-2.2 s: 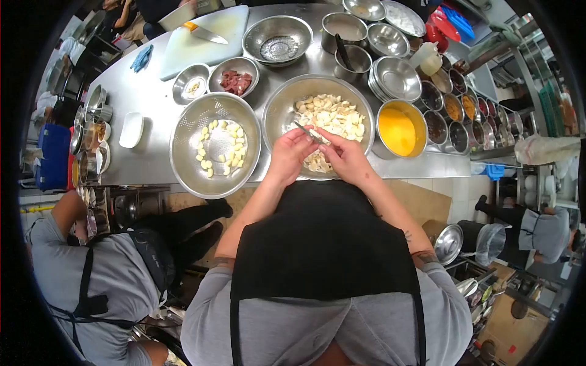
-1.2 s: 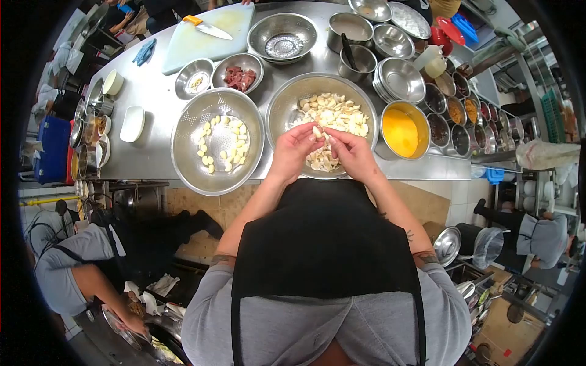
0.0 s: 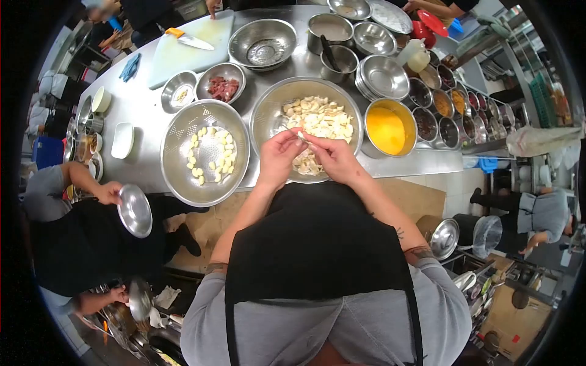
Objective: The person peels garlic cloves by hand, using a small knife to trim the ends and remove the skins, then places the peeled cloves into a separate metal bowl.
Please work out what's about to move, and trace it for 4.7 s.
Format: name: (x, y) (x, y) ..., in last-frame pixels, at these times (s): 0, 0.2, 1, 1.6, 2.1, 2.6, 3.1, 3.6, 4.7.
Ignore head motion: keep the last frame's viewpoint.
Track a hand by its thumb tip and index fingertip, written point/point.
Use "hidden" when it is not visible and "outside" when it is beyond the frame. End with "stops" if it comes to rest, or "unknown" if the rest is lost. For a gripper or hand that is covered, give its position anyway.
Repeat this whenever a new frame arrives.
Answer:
small paring knife with orange handle: (308, 142) (310, 142) (314, 133) (310, 132) (317, 128) (302, 136) stops
right hand: (313, 149)/(304, 136) (314, 146)/(306, 137) (317, 137)/(311, 127) (317, 141)/(310, 135) (323, 138)/(317, 132) (311, 146)/(308, 128) (312, 145)/(310, 129) (314, 145)/(309, 145) (310, 138)/(304, 139)

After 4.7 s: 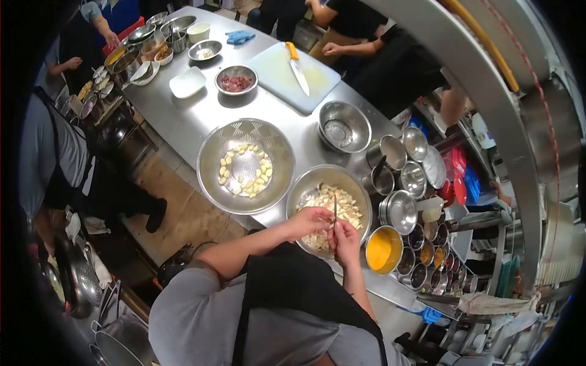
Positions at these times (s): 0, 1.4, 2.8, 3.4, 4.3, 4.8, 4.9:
small paring knife with orange handle: (335, 216) (336, 219) (350, 221) (345, 221) (346, 228) stops
garlic clove: (331, 222) (325, 215) (321, 222) (274, 174) hidden hidden hidden
left hand: (328, 227)/(333, 218) (319, 217)/(327, 209) (316, 225)/(326, 217) (271, 181)/(273, 173) (320, 197)/(321, 194) (325, 223)/(328, 219) (328, 223)/(331, 218)
right hand: (337, 223)/(331, 220) (336, 234)/(339, 219) (350, 229)/(349, 218) (345, 229)/(348, 220) (348, 230)/(346, 221) (345, 230)/(338, 227) (347, 227)/(340, 225)

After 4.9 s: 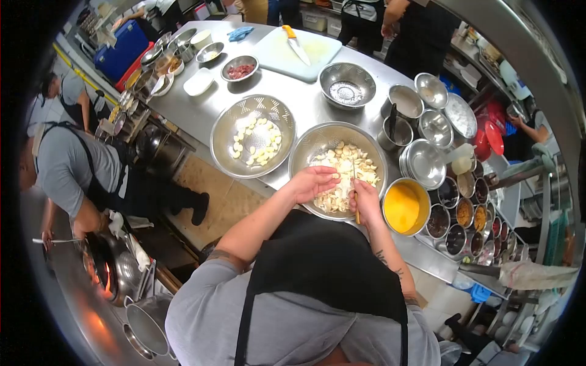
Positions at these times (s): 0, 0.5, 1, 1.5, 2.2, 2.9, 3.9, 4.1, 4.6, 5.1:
small paring knife with orange handle: (354, 183) (341, 173) (333, 175) (332, 171) (341, 169) (345, 171) (336, 172) (336, 174) (334, 172) (345, 170)
right hand: (355, 181)/(349, 180) (342, 185)/(342, 174) (337, 185)/(337, 173) (336, 183)/(335, 182) (346, 176)/(342, 178) (343, 178)/(344, 169) (336, 182)/(335, 168) (338, 181)/(335, 170) (338, 181)/(336, 173) (345, 183)/(346, 181)

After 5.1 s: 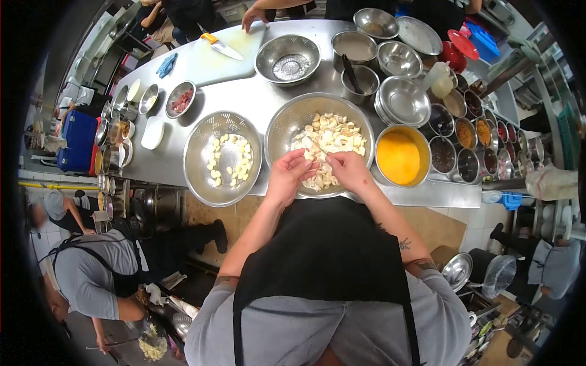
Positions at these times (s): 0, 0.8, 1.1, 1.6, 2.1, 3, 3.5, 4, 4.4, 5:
small paring knife with orange handle: (322, 150) (319, 152) (320, 154) (318, 151) (319, 153) (325, 159) (323, 163) (340, 144) stops
garlic clove: (309, 156) (315, 152) (315, 155) (317, 157) (315, 155) (308, 142) (313, 158) (314, 164) (302, 164) (261, 158)
left hand: (308, 161)/(307, 152) (313, 157)/(316, 149) (313, 160)/(318, 152) (315, 162)/(321, 157) (310, 157)/(315, 150) (312, 162)/(312, 144) (314, 163)/(319, 155) (318, 173)/(320, 165) (306, 164)/(308, 161) (295, 168)/(297, 164)
right hand: (329, 163)/(329, 159) (325, 160)/(317, 150) (326, 162)/(318, 152) (327, 162)/(320, 153) (326, 160)/(319, 158) (334, 166)/(325, 145) (331, 172)/(318, 156) (344, 151)/(338, 140) (342, 151)/(337, 143) (344, 153)/(339, 145)

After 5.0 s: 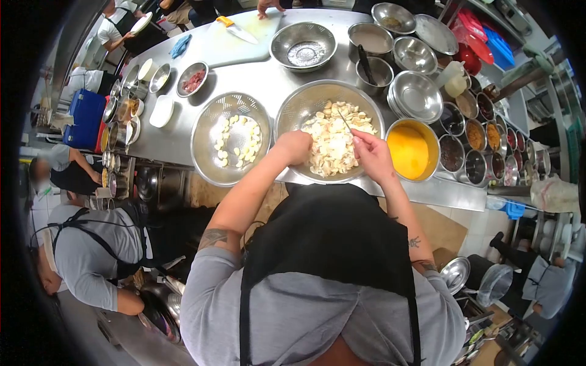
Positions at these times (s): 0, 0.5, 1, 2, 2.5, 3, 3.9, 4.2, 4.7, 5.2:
small paring knife with orange handle: (350, 129) (346, 136) (346, 137) (350, 142) (339, 148) (332, 154) (337, 136) (323, 139) (326, 142) (335, 142)
garlic clove: (270, 140) (241, 135) hidden hidden hidden hidden hidden hidden hidden hidden
garlic clove: hidden hidden hidden (327, 146) (320, 142) (297, 152) (315, 142) (323, 143) (326, 144) (329, 144)
left hand: (303, 153)/(306, 149) (241, 138)/(239, 130) (307, 148)/(308, 144) (325, 142)/(330, 146) (323, 144)/(326, 144) (301, 155)/(298, 148) (316, 149)/(321, 140) (324, 146)/(327, 140) (327, 145)/(331, 140) (331, 148)/(337, 141)
right hand: (354, 141)/(350, 133) (349, 143)/(345, 137) (346, 140)/(345, 140) (352, 135)/(347, 136) (338, 140)/(334, 144) (331, 148)/(327, 147) (338, 141)/(334, 140) (332, 147)/(328, 135) (335, 150)/(328, 139) (336, 144)/(332, 146)

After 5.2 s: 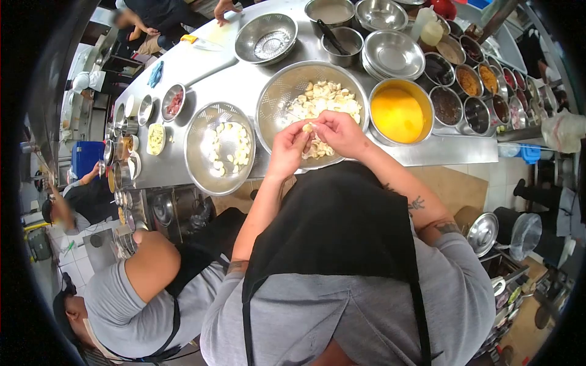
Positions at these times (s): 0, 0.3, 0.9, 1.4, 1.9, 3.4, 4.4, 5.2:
small paring knife with orange handle: (311, 125) (301, 123) (308, 113) (299, 124) (301, 126) (298, 123) (296, 117) (300, 116)
garlic clove: (307, 128) (305, 129) (302, 128) (301, 127) (296, 128) stops
left hand: (310, 132)/(315, 124) (305, 134)/(311, 129) (300, 133)/(302, 122) (298, 128)/(299, 121) stops
right hand: (313, 127)/(310, 129) (311, 126)/(309, 131) (314, 116)/(309, 117) (309, 131)/(301, 122) (308, 130)/(300, 128) (307, 127)/(298, 120) (309, 126)/(301, 118) (311, 125)/(303, 121)

